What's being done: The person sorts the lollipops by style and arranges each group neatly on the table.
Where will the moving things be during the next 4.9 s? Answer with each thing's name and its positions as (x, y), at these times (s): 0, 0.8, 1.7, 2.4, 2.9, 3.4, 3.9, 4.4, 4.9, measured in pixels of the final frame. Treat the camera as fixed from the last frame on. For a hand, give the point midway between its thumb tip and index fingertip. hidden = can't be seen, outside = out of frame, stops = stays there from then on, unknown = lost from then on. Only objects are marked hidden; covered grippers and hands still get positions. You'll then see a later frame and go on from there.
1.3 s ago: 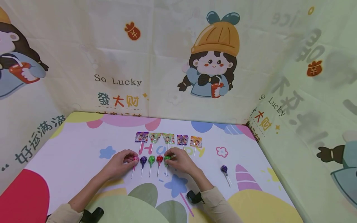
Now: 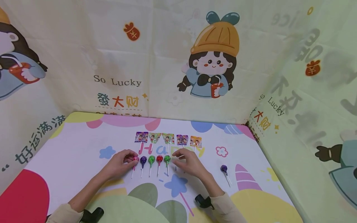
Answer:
right hand: (172, 160) (185, 163) (202, 163) (216, 162) (223, 163) (223, 167) (222, 169) (221, 169) (218, 166)

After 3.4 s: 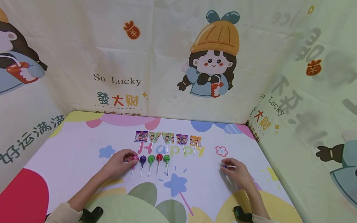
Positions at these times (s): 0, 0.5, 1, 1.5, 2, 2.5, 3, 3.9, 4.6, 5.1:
purple round lollipop: (224, 168) (224, 169) (224, 168) (220, 165) (215, 162) (209, 160) (203, 160) (193, 160) (183, 160) (178, 159)
right hand: (222, 167) (221, 169) (221, 168) (218, 166) (212, 162) (206, 161) (200, 160) (190, 159) (180, 159) (174, 158)

